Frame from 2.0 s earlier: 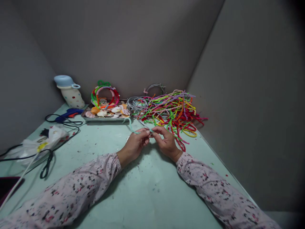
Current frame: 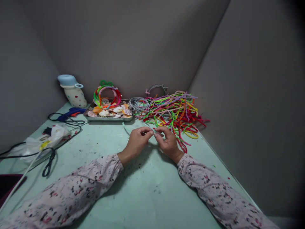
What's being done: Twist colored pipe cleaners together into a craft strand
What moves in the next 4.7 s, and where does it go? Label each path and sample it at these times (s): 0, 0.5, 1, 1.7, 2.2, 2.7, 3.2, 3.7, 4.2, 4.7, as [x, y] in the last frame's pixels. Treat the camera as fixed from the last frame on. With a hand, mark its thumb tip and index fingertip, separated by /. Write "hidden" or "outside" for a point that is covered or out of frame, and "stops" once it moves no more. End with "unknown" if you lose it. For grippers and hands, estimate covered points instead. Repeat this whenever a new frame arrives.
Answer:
mint green pipe cleaner: [142, 133] [143, 132] [145, 131] [149, 130] [150, 131] stops
left hand: [154, 132]/[154, 135] [153, 132]/[153, 133] [153, 131]/[154, 132] [151, 131]/[149, 126] [151, 131]/[152, 127] [151, 132]/[151, 129] stops

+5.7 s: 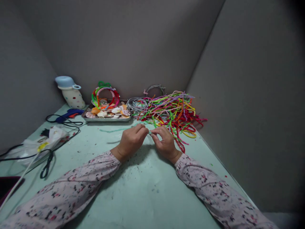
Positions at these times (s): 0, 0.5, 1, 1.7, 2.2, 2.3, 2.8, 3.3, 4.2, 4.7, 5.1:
mint green pipe cleaner: [149, 132] [144, 124] [144, 126] [145, 127] [144, 126] [144, 126] [144, 126] [146, 127] [151, 131] [152, 127] [150, 125]
left hand: [146, 133]/[147, 132] [147, 132]/[147, 129] [149, 132]/[149, 136] [148, 131]/[146, 136] [148, 131]/[147, 136] [148, 132]/[146, 136] [148, 132]/[146, 135] [155, 137]/[151, 140] [151, 136]/[149, 138] stops
right hand: [153, 136]/[151, 133] [156, 132]/[155, 130] [152, 134]/[151, 133] [151, 136]/[150, 134] [151, 136]/[150, 135] [151, 136]/[150, 136] [151, 136]/[150, 136] [155, 132]/[156, 133] [158, 130]/[155, 128] [164, 127]/[165, 124] [160, 132]/[161, 126]

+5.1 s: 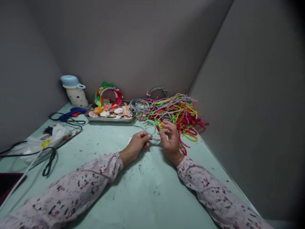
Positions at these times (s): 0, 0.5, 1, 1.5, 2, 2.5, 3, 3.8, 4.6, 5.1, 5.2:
mint green pipe cleaner: [152, 126] [151, 124] [149, 123] [150, 124] [146, 125] [146, 124] [141, 125] [141, 127] [142, 127] [141, 132] [141, 133]
left hand: [153, 135]/[150, 138] [150, 132]/[149, 135] [148, 131]/[148, 132] [148, 132]/[150, 131] [149, 131]/[150, 132] [149, 131]/[151, 131] [149, 131]/[149, 134] [150, 132]/[150, 132] [150, 133]/[151, 129] [152, 134]/[152, 131] [152, 135]/[152, 131]
right hand: [162, 133]/[163, 127] [153, 136]/[152, 134] [154, 135]/[152, 134] [154, 135]/[152, 135] [154, 136]/[152, 134] [155, 135]/[153, 134] [154, 136]/[153, 132] [154, 135]/[152, 134] [156, 133]/[153, 132] stops

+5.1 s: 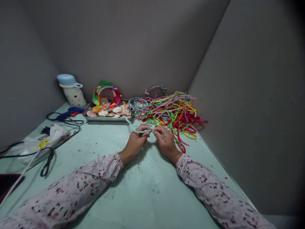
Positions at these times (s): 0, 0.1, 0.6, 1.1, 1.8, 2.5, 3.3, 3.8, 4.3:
left hand: [151, 134]/[151, 130] [151, 134]/[151, 130] [151, 132]/[148, 134] [149, 132]/[146, 131] [148, 130]/[146, 135] [147, 133]/[145, 136] [148, 133]/[147, 134] stops
right hand: [155, 132]/[153, 131] [156, 132]/[153, 131] [152, 135]/[149, 135] [151, 136]/[148, 134] [151, 136]/[149, 133] [151, 137]/[148, 134] [152, 135]/[150, 132] stops

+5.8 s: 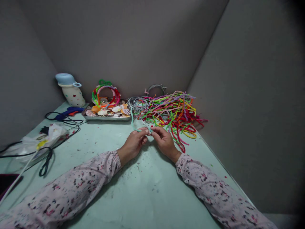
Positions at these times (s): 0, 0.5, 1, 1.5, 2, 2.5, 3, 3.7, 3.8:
mint green pipe cleaner: [136, 129] [137, 129] [137, 129] [140, 124] stops

